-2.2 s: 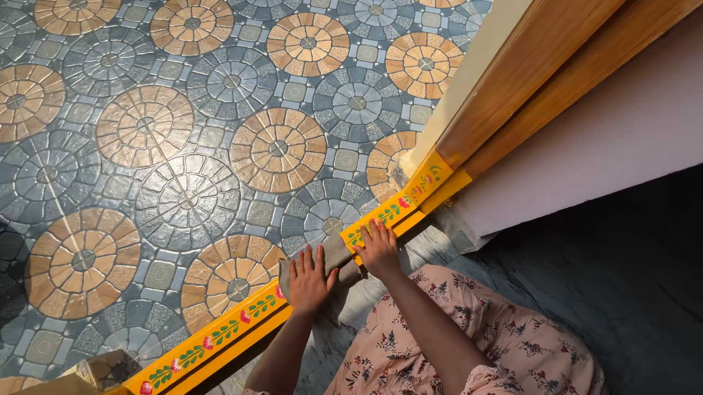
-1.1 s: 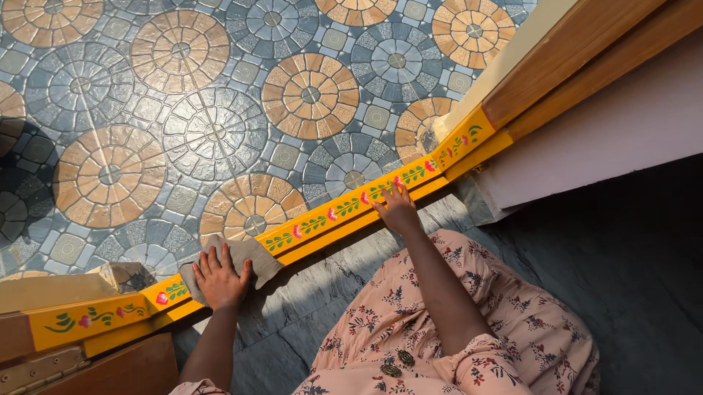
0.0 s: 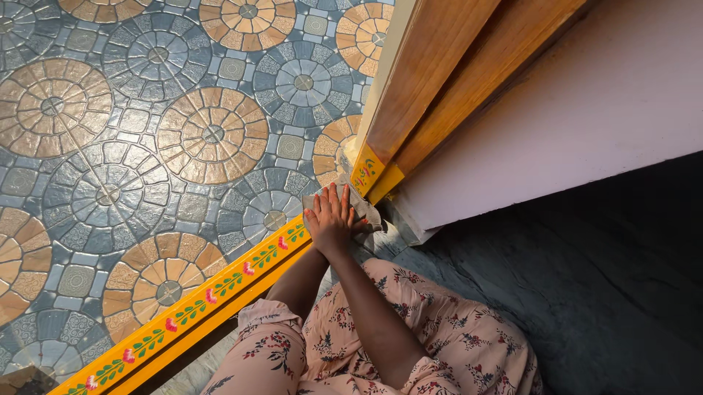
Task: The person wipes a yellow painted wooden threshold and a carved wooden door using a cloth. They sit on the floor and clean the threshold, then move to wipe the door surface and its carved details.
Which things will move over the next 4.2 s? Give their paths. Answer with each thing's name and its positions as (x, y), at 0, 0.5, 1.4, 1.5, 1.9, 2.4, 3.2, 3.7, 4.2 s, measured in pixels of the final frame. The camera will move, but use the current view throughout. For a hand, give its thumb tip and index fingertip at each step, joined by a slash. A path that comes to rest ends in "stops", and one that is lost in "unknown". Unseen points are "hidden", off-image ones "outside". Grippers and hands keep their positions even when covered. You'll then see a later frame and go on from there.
grey cleaning cloth: (344, 213) (241, 277) (122, 348) (135, 338) (261, 268) (351, 204) (248, 274) (154, 334) (141, 344)
left hand: (357, 216)/(343, 185) (267, 277)/(242, 247) (135, 329)/(112, 326) (155, 320)/(130, 316) (281, 265)/(256, 243) (361, 217)/(352, 187) (271, 274)/(251, 246) (163, 320)/(139, 309) (165, 324)/(134, 316)
right hand: (306, 212)/(322, 192) (322, 218)/(336, 202) (318, 231)/(332, 201) (320, 230)/(334, 205) (316, 230)/(329, 209) (307, 217)/(326, 191) (329, 221)/(338, 202) (337, 222)/(348, 200) (332, 232)/(345, 207)

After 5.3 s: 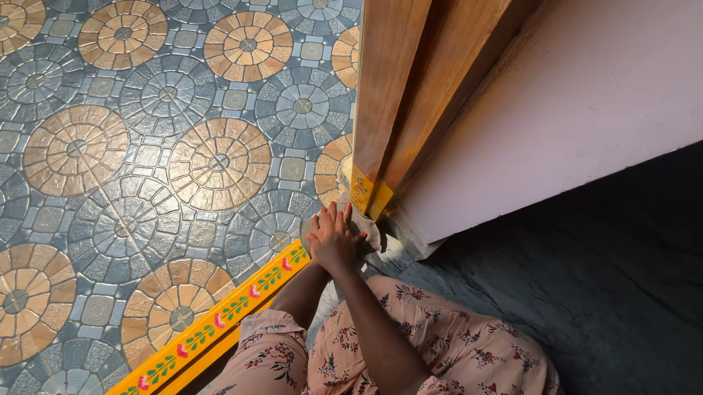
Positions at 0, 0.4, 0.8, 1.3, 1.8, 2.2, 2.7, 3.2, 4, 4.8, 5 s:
grey cleaning cloth: (344, 230) (310, 245) (210, 316) (139, 349) (160, 343) (253, 290) (347, 224) (319, 250) (169, 337) (311, 244) (347, 220)
left hand: (363, 237)/(347, 203) (329, 261)/(316, 227) (241, 324)/(220, 291) (176, 364)/(150, 325) (200, 351)/(169, 315) (279, 312)/(266, 272) (355, 232)/(352, 209) (342, 271)/(329, 235) (196, 326)/(153, 324) (329, 264)/(318, 234) (356, 240)/(348, 208)
right hand: (311, 234)/(330, 208) (322, 229)/(334, 216) (325, 235)/(335, 218) (332, 235)/(342, 217) (326, 232)/(337, 215) (318, 232)/(329, 220) (322, 223)/(337, 206) (328, 229)/(340, 213) (314, 260)/(316, 234) (326, 249)/(335, 230) (366, 237)/(376, 219)

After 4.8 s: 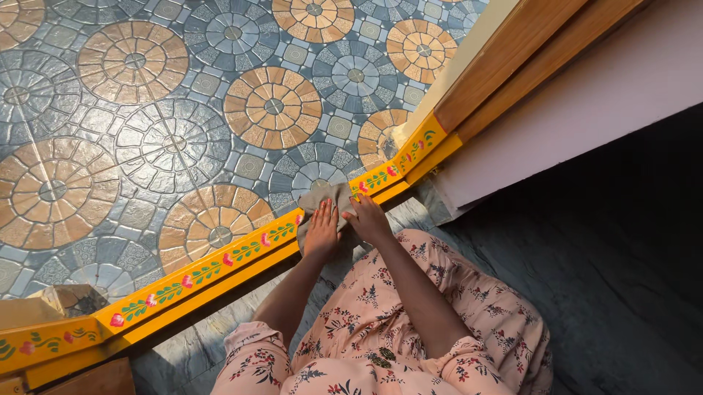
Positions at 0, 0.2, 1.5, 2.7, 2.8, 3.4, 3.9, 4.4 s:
grey cleaning cloth: (327, 211) (371, 189) (402, 125) (400, 138) (406, 138) (432, 96) (401, 148) (429, 71)
left hand: (342, 232)/(336, 202) (377, 209)/(374, 177) (414, 144)/(404, 117) (425, 146)/(389, 121) (429, 144)/(392, 117) (464, 107)/(419, 60) (414, 148)/(385, 124) (444, 71)/(430, 47)
right hand: (344, 216)/(353, 200) (389, 207)/(399, 191) (440, 164)/(449, 146) (465, 169)/(497, 152) (455, 173)/(480, 156) (412, 180)/(424, 161) (409, 181)/(411, 168) (413, 184)/(420, 160)

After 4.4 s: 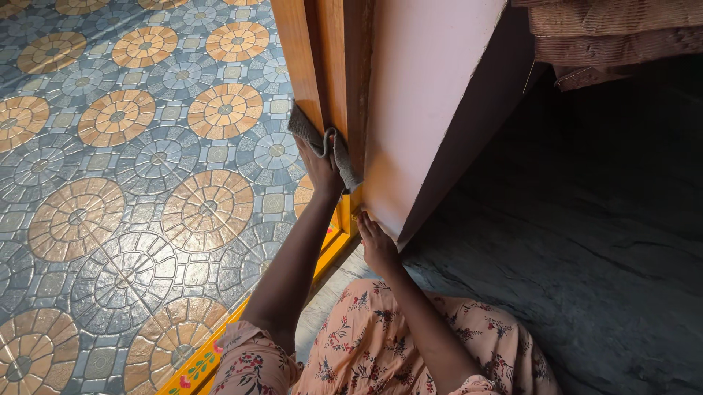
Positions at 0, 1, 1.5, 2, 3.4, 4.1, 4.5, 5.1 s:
grey cleaning cloth: (325, 146) (324, 186) (325, 163) (343, 196) (578, 393) outside outside (476, 369)
left hand: (337, 141)/(319, 127) (340, 179)/(304, 166) (354, 158)/(298, 142) (376, 210)/(381, 213) outside outside (511, 389)/(519, 356) (432, 337)/(431, 337)
right hand: (364, 240)/(360, 216) (366, 242)/(357, 216) (358, 246)/(355, 226) (538, 354)/(539, 333) outside/(588, 363) (599, 386)/(590, 357) (576, 390)/(556, 360) (517, 351)/(503, 326)

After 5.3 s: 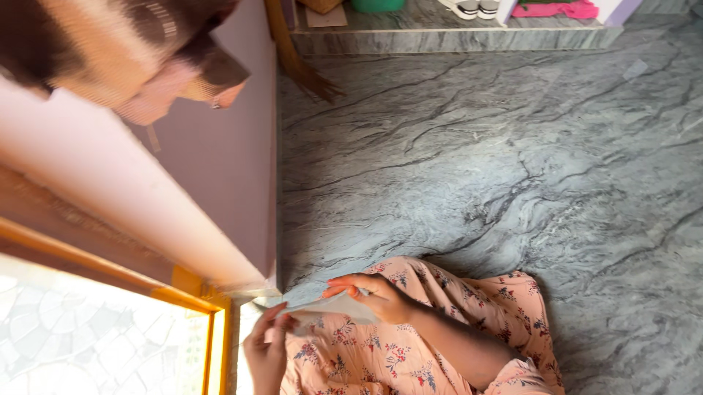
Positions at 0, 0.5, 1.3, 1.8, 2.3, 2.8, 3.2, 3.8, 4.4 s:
grey cleaning cloth: (330, 309) (58, 322) (131, 301) (97, 284) (53, 283) (128, 296) (246, 270) (316, 238) (315, 225)
left hand: (288, 317)/(288, 306) (83, 305)/(78, 297) (139, 292)/(78, 307) (96, 285)/(24, 297) (39, 281)/outside (127, 275)/(70, 300) (254, 253)/(223, 242) (318, 219)/(297, 202) (318, 220)/(293, 208)
right hand: (348, 293)/(329, 281) (231, 265)/(235, 221) (169, 234)/(186, 194) (170, 235)/(186, 198) (167, 238)/(184, 199) (164, 231)/(184, 193) (234, 247)/(232, 215) (301, 220)/(299, 229) (303, 216)/(302, 215)

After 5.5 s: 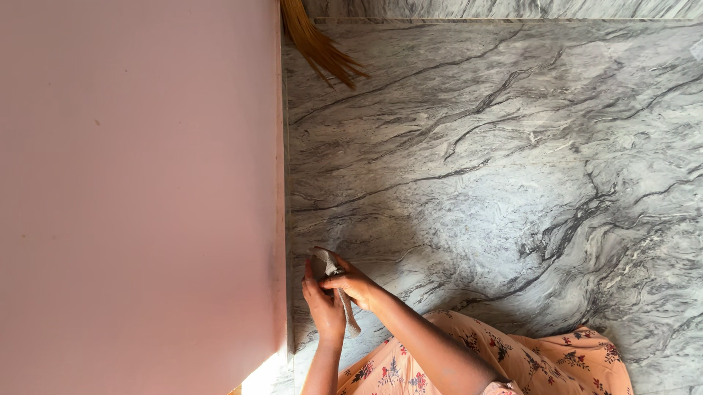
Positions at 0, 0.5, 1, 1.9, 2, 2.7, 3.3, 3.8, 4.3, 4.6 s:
grey cleaning cloth: (338, 285) (337, 286) (336, 288) (342, 291) (338, 299) outside outside outside outside outside
left hand: (336, 282)/(307, 261) (335, 284)/(313, 261) (336, 285)/(314, 262) (356, 294)/(337, 262) (343, 324)/(317, 304) outside outside outside outside outside
right hand: (323, 285)/(320, 253) (326, 285)/(320, 252) (328, 285)/(323, 254) (353, 267)/(340, 255) (348, 278)/(338, 269) outside outside outside outside outside

